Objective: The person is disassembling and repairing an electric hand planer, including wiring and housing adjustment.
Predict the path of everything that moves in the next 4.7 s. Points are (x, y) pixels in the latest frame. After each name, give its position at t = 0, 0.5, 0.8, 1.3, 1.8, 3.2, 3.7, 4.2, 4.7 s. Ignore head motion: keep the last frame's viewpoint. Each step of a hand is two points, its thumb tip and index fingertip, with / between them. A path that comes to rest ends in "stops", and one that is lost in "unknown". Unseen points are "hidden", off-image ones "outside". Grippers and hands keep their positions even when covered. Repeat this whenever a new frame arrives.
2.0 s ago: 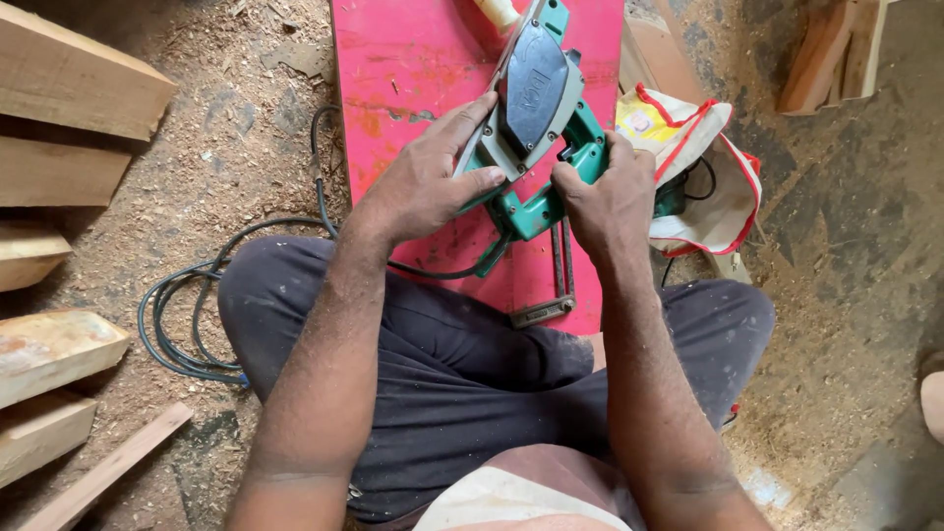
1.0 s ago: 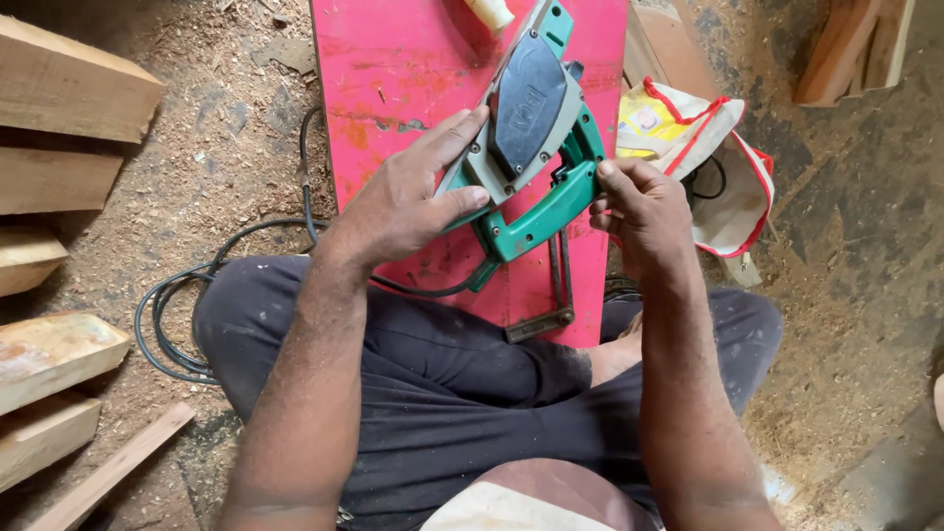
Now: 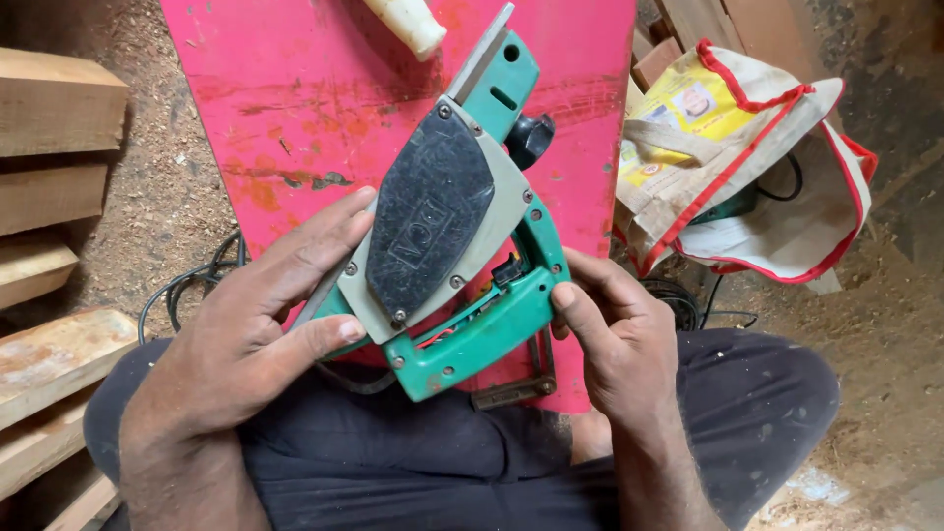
green and grey electric hand planer: (440, 236) (443, 233) (436, 237) (464, 247) (467, 247) (431, 301) (448, 329) (417, 276) (401, 274)
green-handled screwdriver: (456, 363) (456, 363) (456, 363) (456, 363) (456, 363) (456, 363) (456, 363) (561, 448) outside
left hand: (354, 333)/(364, 218) (355, 331)/(364, 216) (314, 338)/(272, 258) (416, 372)/(420, 357) (420, 352)/(414, 369) (421, 362)/(448, 334) (422, 381)/(448, 351) (412, 356)/(407, 338) (403, 354)/(400, 334)
right hand: (561, 289)/(555, 255) (551, 298)/(556, 260) (558, 269)/(528, 242) (564, 242)/(536, 251) (577, 251)/(552, 258) (573, 260)/(550, 278) (498, 328)/(513, 288) (573, 431)/(602, 405) outside/(533, 530)

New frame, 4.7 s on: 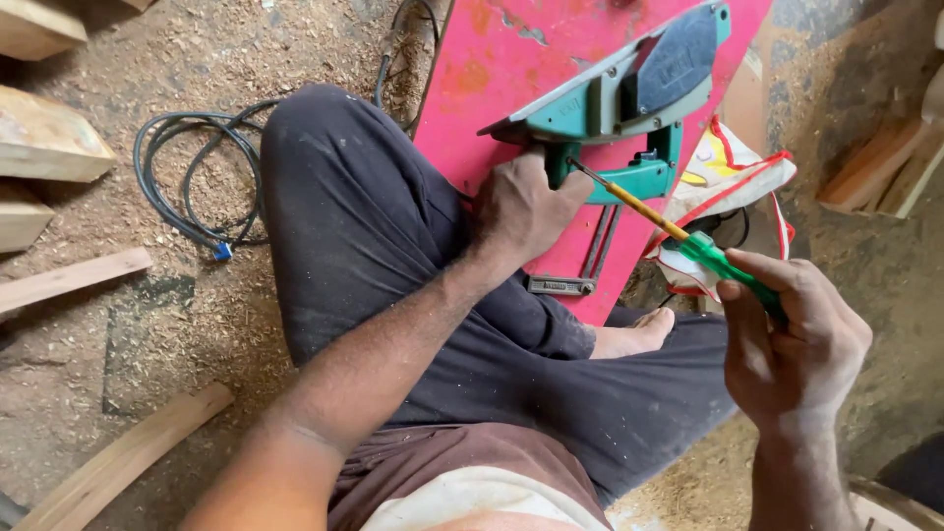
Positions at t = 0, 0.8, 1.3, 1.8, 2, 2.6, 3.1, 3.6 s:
green and grey electric hand planer: (631, 100) (628, 112) (627, 106) (633, 124) (626, 116) (631, 89) (636, 94) (630, 97)
green-handled screwdriver: (686, 239) (671, 142) (677, 150) (682, 158) (667, 158) (693, 143) (694, 133) (689, 141)
left hand: (581, 175)/(551, 178) (587, 190)/(554, 178) (588, 193)/(555, 179) (598, 206)/(564, 181) (597, 204)/(562, 176) (597, 189)/(567, 165) (603, 192)/(574, 162) (601, 194)/(574, 156)
right hand: (727, 276)/(741, 260) (775, 131)/(745, 129) unknown

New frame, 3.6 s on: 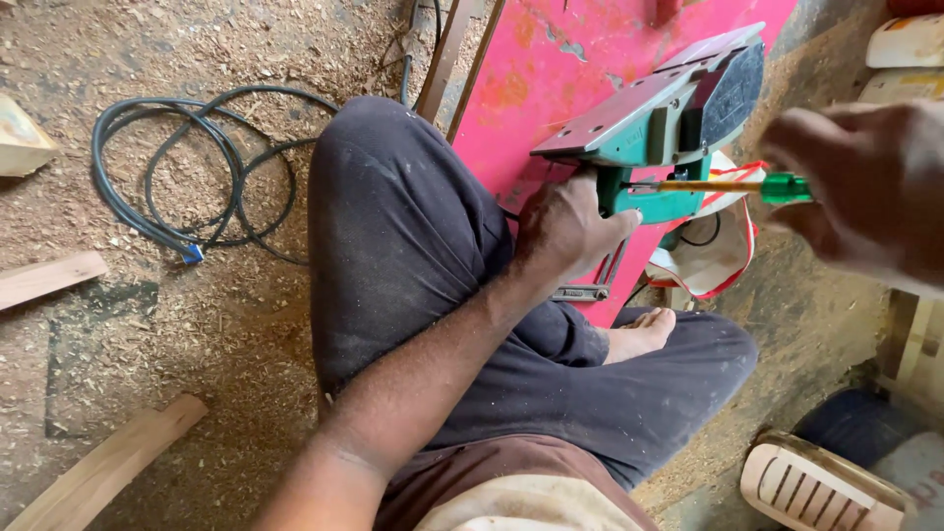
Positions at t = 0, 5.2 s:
green and grey electric hand planer: (673, 125) (725, 136)
left hand: (637, 217)/(606, 175) (776, 113)/(744, 120)
right hand: (757, 205)/(791, 191) (749, 223)/(724, 210)

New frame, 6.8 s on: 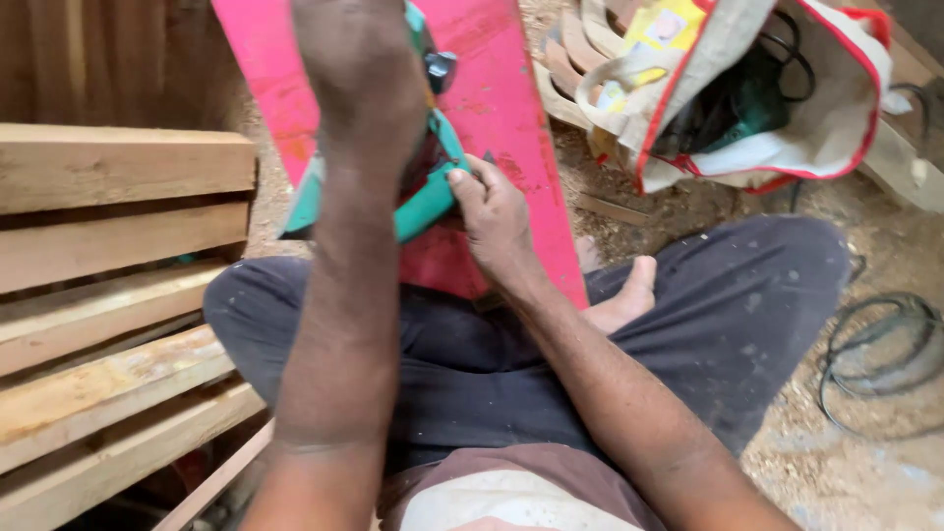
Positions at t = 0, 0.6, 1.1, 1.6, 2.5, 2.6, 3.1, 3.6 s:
green and grey electric hand planer: (413, 155) (372, 163) (365, 163) (416, 154) (411, 164) (426, 166) (430, 160) (422, 170)
green-handled screwdriver: (429, 96) hidden hidden hidden (417, 97) (426, 108) (410, 111) (389, 143)
left hand: outside/(383, 40) outside/(433, 57) outside/(431, 40) unknown
right hand: (459, 172)/(452, 157) (481, 172)/(465, 158) (473, 174)/(462, 162) (468, 172)/(457, 159) (465, 184)/(455, 171) (465, 186)/(456, 171) (466, 190)/(461, 170) (458, 190)/(468, 153)

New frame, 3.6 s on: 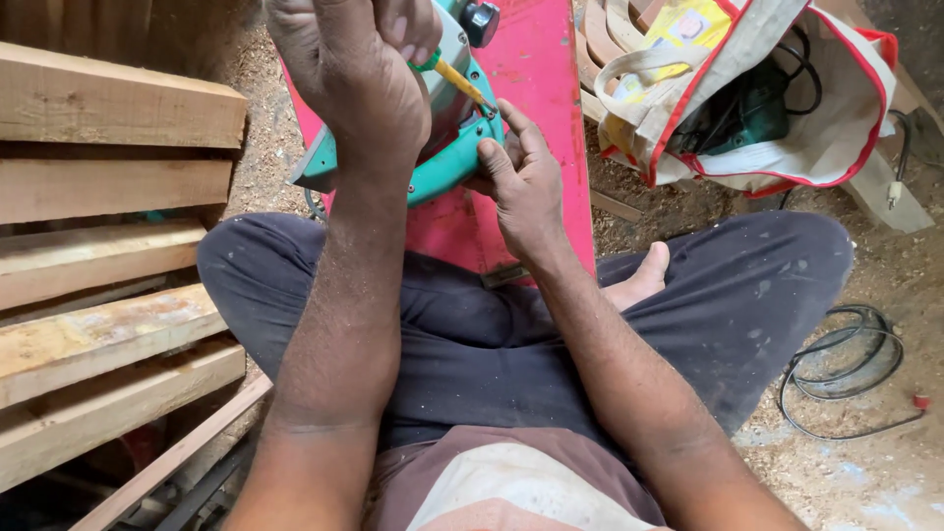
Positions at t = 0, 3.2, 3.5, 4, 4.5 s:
green and grey electric hand planer: (443, 118) (384, 91) (384, 91) (391, 116) (384, 109)
green-handled screwdriver: (438, 65) hidden (458, 78) (468, 121) (482, 118)
left hand: outside/(385, 33) (557, 0)/(562, 7) (473, 148)/(460, 135) (453, 179)/(468, 161) (443, 178)/(456, 168)
right hand: (485, 141)/(496, 102) (519, 66)/(517, 38) (512, 64)/(477, 34) (495, 108)/(461, 90) (483, 117)/(507, 87)

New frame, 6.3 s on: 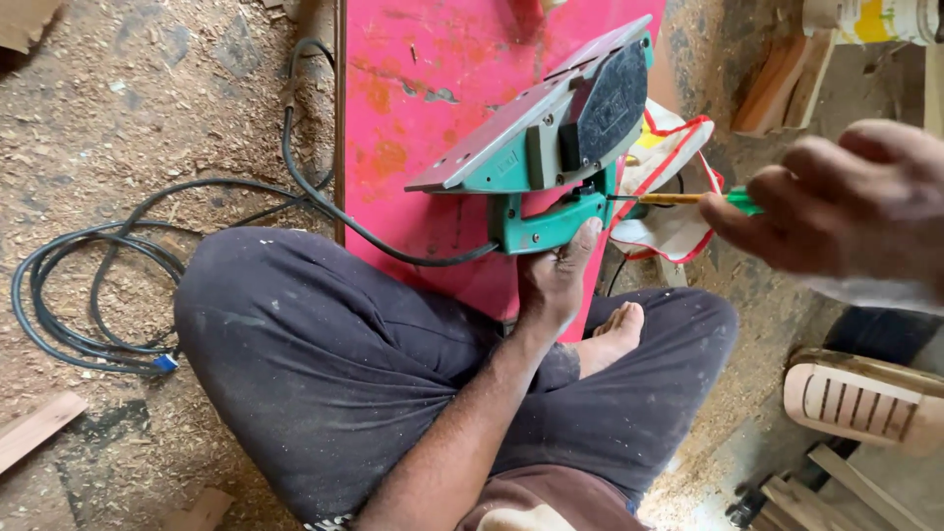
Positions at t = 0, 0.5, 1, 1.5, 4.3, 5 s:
green and grey electric hand planer: (563, 140) (575, 142) (591, 149) (580, 154) (603, 161) (602, 112)
green-handled screwdriver: (723, 199) (739, 202) (715, 276) (703, 288) hidden (709, 217)
left hand: (592, 225)/(595, 216) (594, 228)/(597, 218) (582, 274)/(537, 205) (582, 260)/(532, 200) (608, 227)/(589, 189) (606, 188)/(600, 176)
right hand: (766, 227)/(722, 193) (740, 221)/(734, 207) (714, 290)/(702, 261) (697, 304)/(693, 278) unknown

